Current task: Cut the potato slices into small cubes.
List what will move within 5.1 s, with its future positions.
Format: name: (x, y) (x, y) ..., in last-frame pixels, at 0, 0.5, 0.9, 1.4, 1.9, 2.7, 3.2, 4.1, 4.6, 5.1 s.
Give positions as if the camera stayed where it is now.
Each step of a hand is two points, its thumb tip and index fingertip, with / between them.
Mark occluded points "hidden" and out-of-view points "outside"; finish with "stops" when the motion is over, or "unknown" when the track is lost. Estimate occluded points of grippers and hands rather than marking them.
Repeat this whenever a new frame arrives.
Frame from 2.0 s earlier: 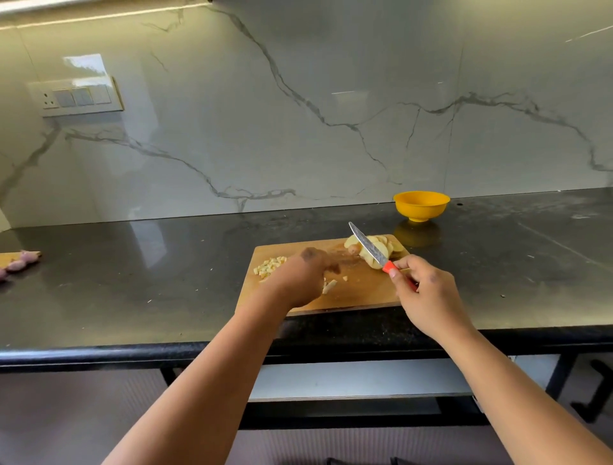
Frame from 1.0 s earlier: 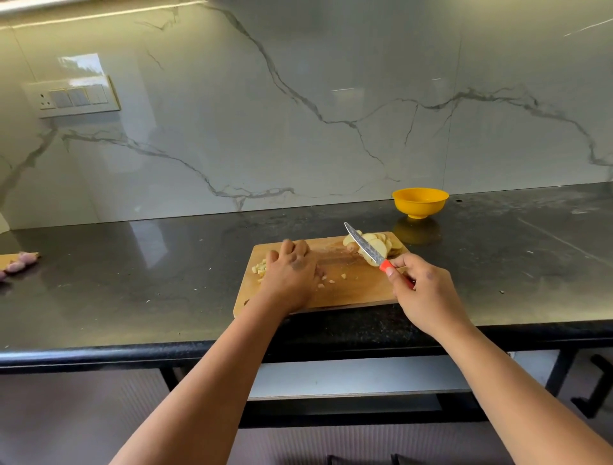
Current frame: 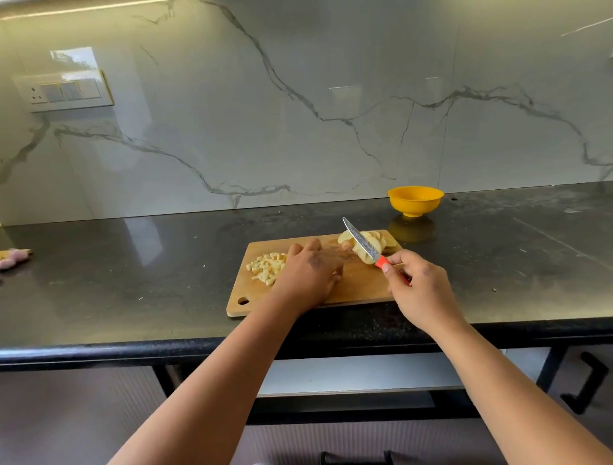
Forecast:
red-handled knife: (375, 255) (405, 242) (403, 242) (402, 242) (401, 243) (383, 256) (393, 257) (364, 278) (375, 275) (367, 277)
small stack of potato slices: (362, 248) (365, 249) (369, 245) (364, 215) (367, 228) (350, 229) (337, 244) (345, 275) stops
left hand: (342, 267)/(342, 270) (371, 261)/(363, 232) (382, 258)/(372, 230) (374, 219)/(360, 209) (378, 232)/(364, 221) (342, 224)/(349, 232) (342, 241)/(343, 238) (336, 281)/(347, 269) stops
right hand: (383, 263)/(383, 264) (410, 247)/(406, 248) (410, 246)/(404, 251) (408, 247)/(403, 251) (406, 248)/(402, 252) (394, 268)/(397, 272) (402, 263)/(408, 273) (376, 277)/(376, 286) (385, 276)/(384, 275) (378, 277)/(383, 278)

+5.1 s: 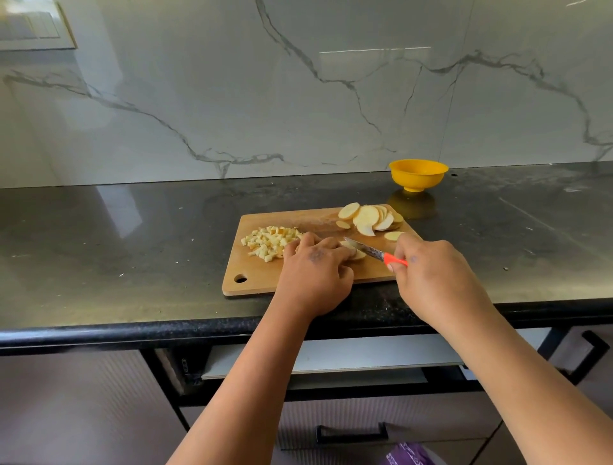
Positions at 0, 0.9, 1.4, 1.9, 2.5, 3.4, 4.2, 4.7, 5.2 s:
red-handled knife: (377, 254) (376, 257) (369, 258) (397, 249) (395, 276) (397, 281) (410, 229) (419, 224) (409, 241)
left hand: (347, 259)/(357, 245) (343, 260)/(348, 252) (342, 259)/(350, 255) (341, 262)/(344, 259) (339, 260)/(344, 259) (338, 258)/(338, 264) (372, 235)/(356, 239) (314, 224)/(310, 232) (346, 236)/(335, 247)
right hand: (390, 255)/(395, 256) (388, 259)/(386, 263) (384, 263)/(380, 272) (408, 251)/(410, 254) (411, 270)/(410, 277) (410, 278)/(412, 280) (419, 231)/(420, 231) (427, 227)/(429, 228) (417, 239)/(418, 240)

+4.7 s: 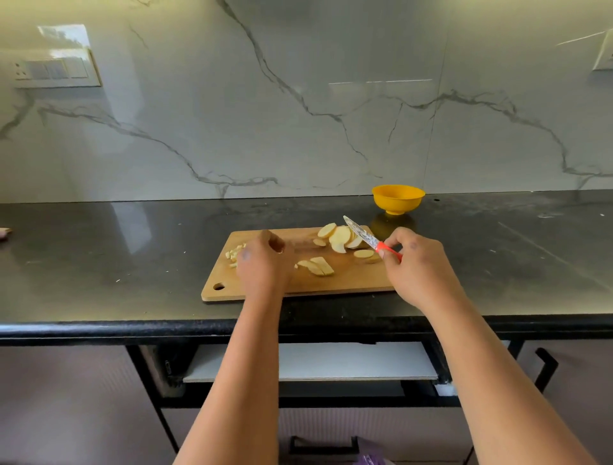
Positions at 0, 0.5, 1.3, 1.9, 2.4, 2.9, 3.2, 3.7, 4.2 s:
red-handled knife: (374, 243) (367, 257) (365, 255) (371, 250) (372, 252) (369, 256) (364, 273) (352, 275) (348, 272)
small stack of potato slices: (317, 267) (322, 266) (327, 267) (336, 260) (332, 261) (328, 263) (328, 266) (326, 264) hidden
left hand: (286, 240)/(283, 247) (315, 252)/(306, 262) (316, 254)/(316, 260) (345, 251)/(323, 258) (352, 254)/(325, 257) (332, 266)/(344, 246) (336, 263)/(320, 261) (325, 266)/(325, 257) (335, 274)/(330, 253)
right hand: (381, 246)/(383, 247) (373, 256)/(376, 257) (371, 256)/(374, 253) (378, 252)/(382, 250) (377, 252)/(381, 251) (378, 258)/(380, 254) (373, 283)/(366, 272) (352, 280)/(351, 275) (355, 286)/(352, 275)

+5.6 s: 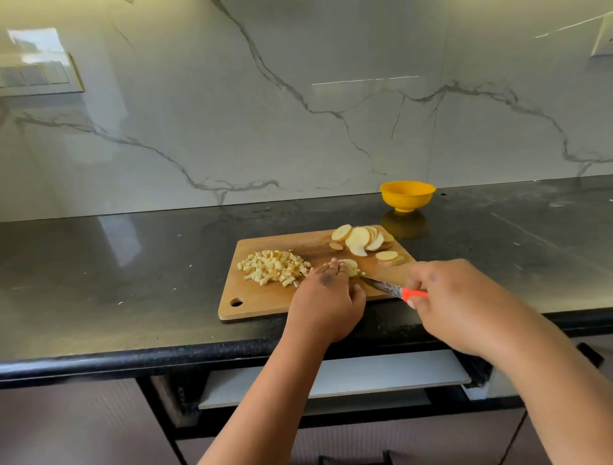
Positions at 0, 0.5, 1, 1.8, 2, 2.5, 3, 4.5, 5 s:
red-handled knife: (395, 290) (369, 272) (368, 272) (360, 273) (383, 285) (381, 259) (374, 278) (360, 277) (376, 274)
left hand: (358, 280)/(345, 255) (350, 271)/(344, 264) (338, 267)/(343, 266) (339, 274)/(340, 273) (344, 272)/(341, 263) (368, 282)/(357, 280) (346, 265)/(344, 256) (344, 277)/(347, 283) (344, 278)/(344, 278)
right hand: (411, 302)/(406, 292) (374, 277)/(379, 280) (373, 276)/(375, 281) (372, 283)/(370, 288) (396, 290)/(391, 289) (388, 265)/(390, 263) (388, 285)/(381, 277) (375, 285)/(368, 291) (389, 279)/(383, 278)

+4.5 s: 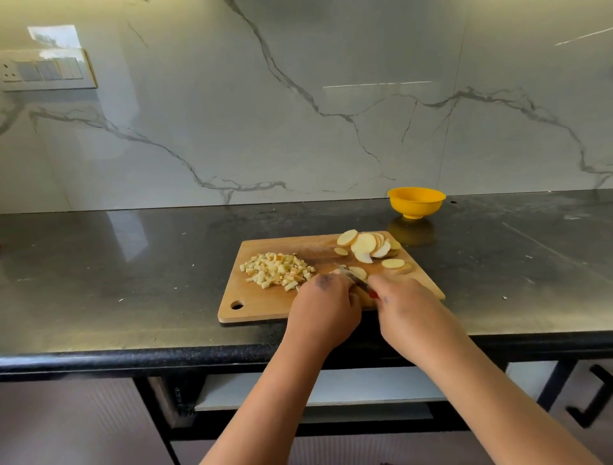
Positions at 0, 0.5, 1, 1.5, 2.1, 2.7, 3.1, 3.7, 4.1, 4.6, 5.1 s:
red-handled knife: (365, 287) (381, 284) (378, 296) (369, 292) (396, 293) (364, 295) (388, 303) (413, 282) (407, 282) (401, 283) (380, 293)
small stack of potato slices: (352, 274) (352, 278) (353, 276) (353, 276) (352, 276) (351, 275) (350, 276) (354, 275) (359, 278) (337, 278) (337, 278)
left hand: (348, 286)/(351, 291) (348, 286)/(348, 286) (347, 286)/(343, 299) (337, 286)/(335, 300) (336, 283)/(339, 279) (326, 280)/(328, 265) (336, 283)/(333, 266) (371, 277)/(353, 256) (369, 275)/(364, 269) (332, 256)/(331, 264) (308, 256)/(313, 243)
right hand: (379, 296)/(373, 301) (394, 290)/(389, 289) (392, 309)/(381, 306) (379, 298)/(374, 296) (406, 293)/(401, 295) (371, 302)/(368, 307) (398, 302)/(394, 307) (421, 280)/(424, 285) (419, 286)/(425, 284) (411, 284)/(418, 284) (391, 305)/(384, 299)

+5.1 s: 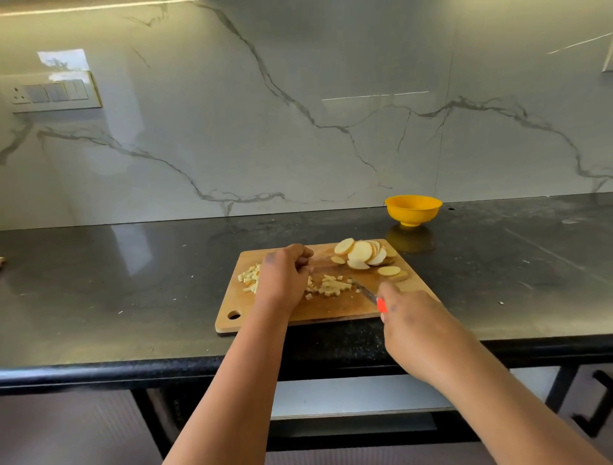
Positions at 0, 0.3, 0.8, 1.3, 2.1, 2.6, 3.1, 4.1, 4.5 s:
red-handled knife: (374, 299) (361, 289) (361, 298) (369, 264) (380, 260) (380, 262) (373, 292) (360, 291) (402, 303)
small stack of potato slices: (332, 286) (330, 286) (330, 286) (324, 283) (311, 291) hidden hidden hidden hidden
round potato slice: (344, 246) (344, 246) (344, 246) (344, 246) (343, 246) (352, 280) (347, 281) (353, 289) (354, 288)
left hand: (305, 264)/(309, 251) (315, 262)/(320, 259) (316, 256)/(311, 257) (349, 281)/(339, 264) (340, 252)/(333, 243) (348, 273)/(346, 274) (342, 275)/(341, 280) (346, 286)/(351, 284) (353, 281)/(345, 286)
right hand: (385, 310)/(379, 305) (369, 298)/(364, 289) (374, 315)/(366, 303) (377, 279)/(371, 261) (385, 274)/(380, 261) (386, 276)/(379, 258) (384, 306)/(376, 293) (377, 311)/(366, 306) (414, 302)/(406, 305)

